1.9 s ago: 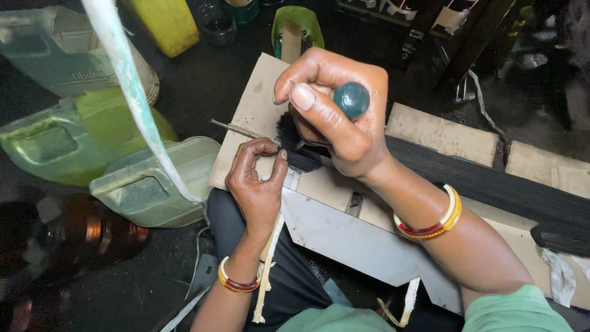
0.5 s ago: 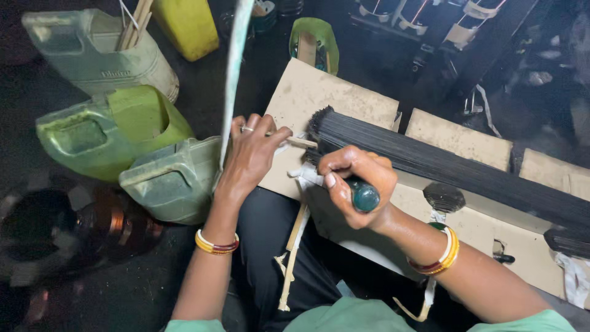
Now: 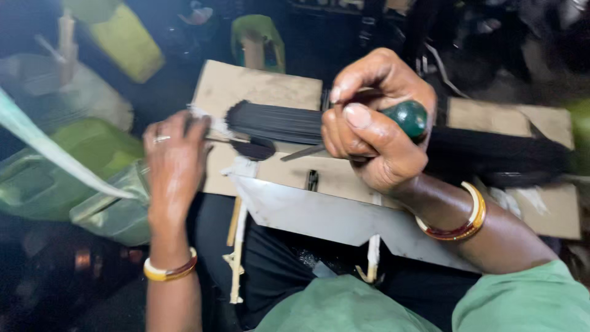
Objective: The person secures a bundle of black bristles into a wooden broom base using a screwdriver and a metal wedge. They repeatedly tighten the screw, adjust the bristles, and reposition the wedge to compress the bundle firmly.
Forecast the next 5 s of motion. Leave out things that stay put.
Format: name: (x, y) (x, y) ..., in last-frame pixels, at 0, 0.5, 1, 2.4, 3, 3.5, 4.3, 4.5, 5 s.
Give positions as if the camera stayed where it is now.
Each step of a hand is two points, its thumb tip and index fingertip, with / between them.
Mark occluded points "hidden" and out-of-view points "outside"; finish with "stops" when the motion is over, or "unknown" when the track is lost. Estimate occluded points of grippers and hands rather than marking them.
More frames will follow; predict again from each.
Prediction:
green-handled screwdriver: (373, 129) (439, 214) (444, 131) (522, 178) (559, 195) (421, 101) (381, 109) stops
stack of notched grey metal sheets: (355, 221) (355, 221) (355, 221) (355, 221) (355, 221) (355, 221) (342, 217) (342, 220) (343, 211)
thin wooden stick: hidden hidden (528, 171) hidden hidden (538, 178) stops
left hand: (210, 140)/(207, 117) (417, 237)/(422, 237) (525, 156)/(529, 135) (579, 175)/(573, 174) outside (427, 110)/(415, 89) (322, 242)/(335, 187) (320, 244)/(336, 186) (341, 240)/(343, 180)
right hand: (349, 119)/(333, 113) outside/(536, 148) (524, 206)/(544, 176) outside/(579, 181) (518, 191)/(517, 178) (521, 186)/(526, 169) (423, 256)/(419, 199) (414, 262)/(416, 200) (379, 238)/(387, 189)

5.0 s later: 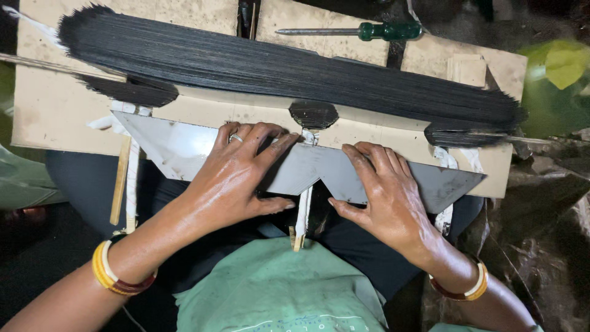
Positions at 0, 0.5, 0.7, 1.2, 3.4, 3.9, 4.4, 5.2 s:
stack of notched grey metal sheets: (302, 166) (309, 166) (304, 170) (335, 182) (373, 196) (376, 197) (376, 204) (326, 183)
left hand: (286, 206)/(291, 135) (293, 208)/(302, 133) (285, 207)/(295, 138) (256, 190)/(259, 140) unknown
right hand: (333, 203)/(348, 146) (340, 218)/(355, 148) (443, 190)/(464, 153) (501, 201)/(500, 185) (476, 206)/(473, 193) (470, 203)/(467, 193) (472, 206)/(469, 197) (490, 199)/(484, 190)

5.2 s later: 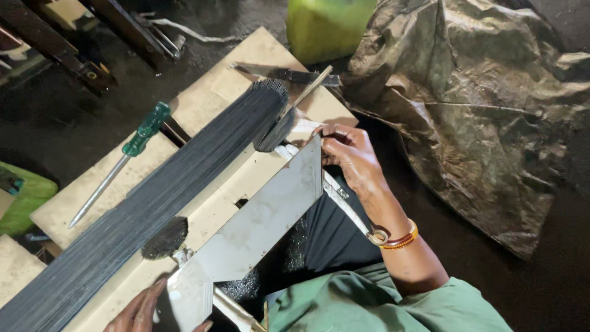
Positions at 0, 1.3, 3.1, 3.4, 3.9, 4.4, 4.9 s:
stack of notched grey metal sheets: (221, 254) (200, 272) (199, 270) (177, 274) (191, 274) (88, 285) (108, 274)
left hand: (198, 322)/(160, 283) outside/(139, 289) unknown
right hand: (323, 141)/(315, 138) (319, 142)/(319, 119) (268, 259)/(208, 220) (248, 217)/(232, 188) (271, 199)/(261, 179) (184, 177)/(191, 174) (195, 172)/(208, 167)

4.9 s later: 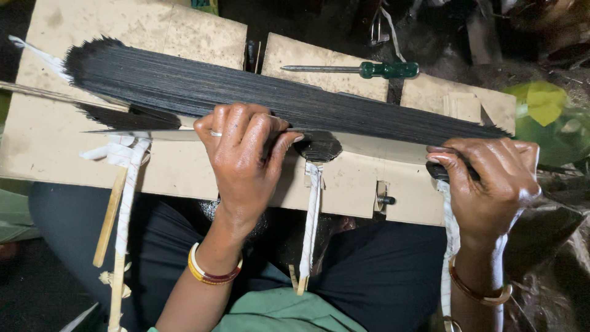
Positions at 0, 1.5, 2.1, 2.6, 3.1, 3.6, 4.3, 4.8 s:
stack of notched grey metal sheets: (309, 135) (313, 126) (304, 123) (309, 125) (301, 121) (314, 119) (303, 121) (309, 123)
left hand: (302, 135)/(281, 132) (312, 127)/(288, 122) (261, 119)/(266, 110) (226, 110)/(224, 107) (223, 105)/(224, 101) (195, 113)/(200, 105) (176, 113)/(180, 105) (171, 111)/(173, 109)
right hand: (433, 146)/(445, 154) (446, 145)/(452, 148) (430, 149)/(447, 139) (427, 146)/(444, 149) (453, 135)/(455, 141) (393, 143)/(407, 126) (367, 137)/(382, 135) (365, 136)/(378, 139)

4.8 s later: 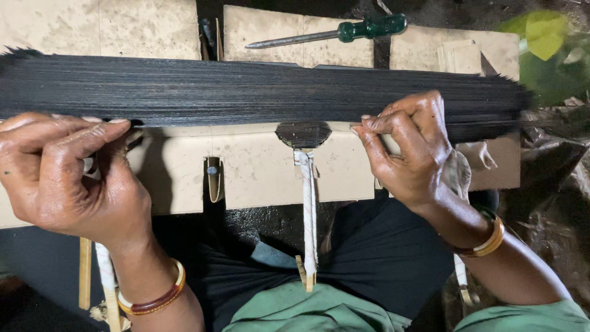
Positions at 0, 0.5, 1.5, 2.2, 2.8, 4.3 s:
stack of notched grey metal sheets: (286, 124) (287, 121) (282, 125) (267, 122) (281, 114) (294, 105)
left hand: (123, 136)/(120, 136) (117, 134)/(118, 135) (113, 129)/(117, 134) (158, 130)/(142, 103) (90, 126)/(84, 89) (78, 104)/(68, 100)
right hand: (356, 126)/(372, 129) (339, 131)/(361, 118) (349, 120)/(363, 126) (350, 115)/(375, 119) (357, 108)/(382, 116) (340, 109)/(357, 105)

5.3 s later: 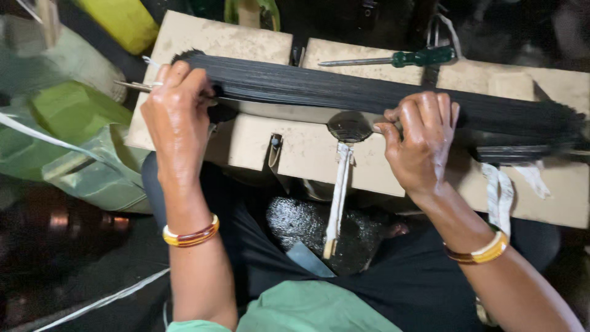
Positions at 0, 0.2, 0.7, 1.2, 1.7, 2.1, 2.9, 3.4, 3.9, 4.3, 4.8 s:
stack of notched grey metal sheets: (336, 113) (329, 122) (318, 193) (332, 189) (326, 192) stops
single notched grey metal sheet: hidden hidden hidden hidden (333, 183) (315, 124) (325, 126) (325, 113) (333, 118) (327, 121) (330, 123)
left hand: (195, 97)/(201, 91) (187, 111)/(188, 106) (231, 170)/(223, 135) (334, 216)/(326, 164) (314, 202)/(319, 150) (278, 134)/(272, 116) (301, 117)/(294, 107) (245, 109)/(247, 101) (229, 122)/(228, 117) (230, 119)/(224, 116) (222, 126)/(220, 123)
right hand: (380, 125)/(391, 119) (389, 127)/(398, 124) (376, 180)/(375, 174) (362, 220)/(370, 167) (390, 221)/(414, 156) (442, 145)/(455, 140) (474, 131)/(480, 134) (494, 129)/(493, 125) (506, 142)/(507, 144) (501, 143)/(503, 149) (483, 144)/(486, 152)

